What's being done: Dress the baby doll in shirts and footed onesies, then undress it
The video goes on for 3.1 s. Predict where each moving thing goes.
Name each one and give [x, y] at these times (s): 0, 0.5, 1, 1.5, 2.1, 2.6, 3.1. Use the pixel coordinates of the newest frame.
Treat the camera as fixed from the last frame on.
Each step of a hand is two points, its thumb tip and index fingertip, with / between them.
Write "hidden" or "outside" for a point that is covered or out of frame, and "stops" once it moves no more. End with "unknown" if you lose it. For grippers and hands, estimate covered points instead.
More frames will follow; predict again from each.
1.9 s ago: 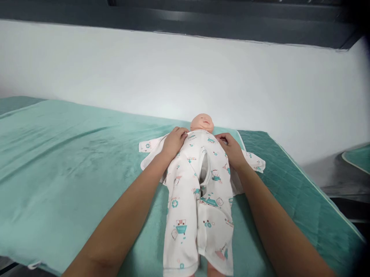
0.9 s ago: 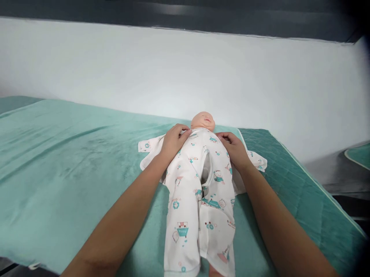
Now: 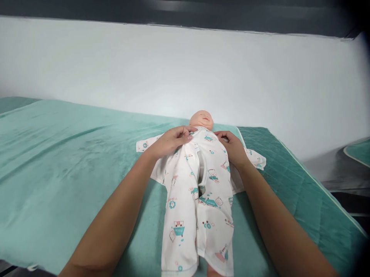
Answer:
left hand: [193, 136]/[187, 142] [193, 130]/[198, 132] [187, 131]/[190, 131] [188, 131]/[186, 136] [185, 132]/[183, 135] [176, 146]/[181, 144] [178, 160]/[181, 155]
right hand: [217, 137]/[217, 139] [218, 136]/[217, 138] [217, 135]/[217, 142] [216, 135]/[217, 140] [216, 136]/[217, 138] [224, 144]/[220, 142] [223, 160]/[218, 157]

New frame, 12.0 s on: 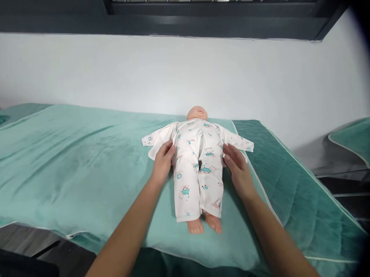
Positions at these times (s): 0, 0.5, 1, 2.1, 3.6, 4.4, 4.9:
left hand: [175, 146]/[175, 141] [180, 224]/[185, 215] [167, 236]/[174, 239] [213, 237]/[220, 240] [185, 163]/[189, 155] [177, 170]/[180, 162] [174, 169]/[178, 163]
right hand: [226, 156]/[228, 144] [205, 224]/[197, 215] [206, 244]/[193, 237] [246, 240]/[242, 238] [217, 168]/[212, 168] [214, 173]/[212, 170] [217, 177]/[215, 180]

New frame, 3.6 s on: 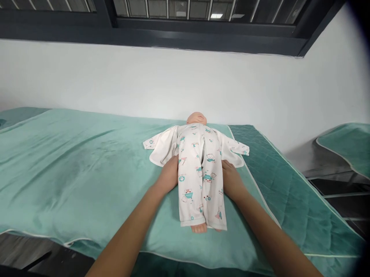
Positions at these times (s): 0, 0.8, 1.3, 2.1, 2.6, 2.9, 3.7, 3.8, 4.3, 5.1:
left hand: [186, 166]/[190, 159] [178, 174]/[181, 166] [176, 172]/[179, 166] [172, 169]/[175, 168] [168, 167]/[168, 166] [167, 166]/[166, 165] [164, 167]/[164, 164] [164, 167]/[165, 166] [164, 164]/[165, 168] [160, 162]/[160, 162]
right hand: [216, 171]/[212, 171] [213, 176]/[211, 173] [216, 179]/[215, 182] [229, 164]/[225, 164] [229, 165]/[227, 168] [230, 165]/[228, 167] [238, 164]/[240, 162] [237, 164]/[243, 161] [238, 152]/[240, 154] [213, 173]/[210, 175]

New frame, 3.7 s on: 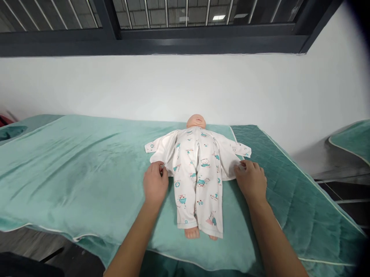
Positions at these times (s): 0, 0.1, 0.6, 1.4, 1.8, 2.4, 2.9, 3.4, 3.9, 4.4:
white printed baby shirt: [168, 148] [167, 148] [166, 147] [164, 147] [166, 147] [185, 136] [191, 140] [191, 140] [197, 152] [197, 151]
left hand: [163, 168]/[164, 165] [163, 168]/[165, 167] [164, 166]/[165, 169] [159, 164]/[160, 163] [154, 155]/[152, 158] [197, 148]/[197, 150] [204, 156]/[205, 159] [205, 157]/[204, 160] [197, 126]/[197, 132] [195, 123]/[197, 125]
right hand: [238, 165]/[240, 163] [237, 165]/[243, 162] [236, 153]/[238, 155] [209, 174]/[206, 176] [211, 138]/[210, 141] [196, 133]/[190, 125] [198, 129]/[193, 125] [200, 127]/[197, 124] [198, 128]/[201, 132] [200, 124]/[198, 127]

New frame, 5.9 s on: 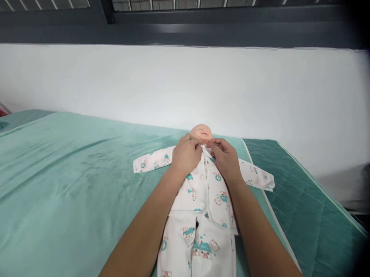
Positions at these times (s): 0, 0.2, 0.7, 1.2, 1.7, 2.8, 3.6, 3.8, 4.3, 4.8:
left hand: [197, 145]/[205, 144] [197, 145]/[205, 143] [196, 144]/[206, 141] [205, 157]/[202, 164] [207, 154]/[204, 160] [205, 162]/[204, 160] [207, 163]/[204, 158] [205, 165]/[204, 158] [204, 165]/[204, 158] [203, 163]/[204, 159]
right hand: [211, 144]/[209, 143] [211, 145]/[208, 143] [220, 141]/[215, 140] [208, 163]/[215, 169] [211, 155]/[213, 162] [210, 161]/[208, 164] [210, 163]/[206, 161] stops

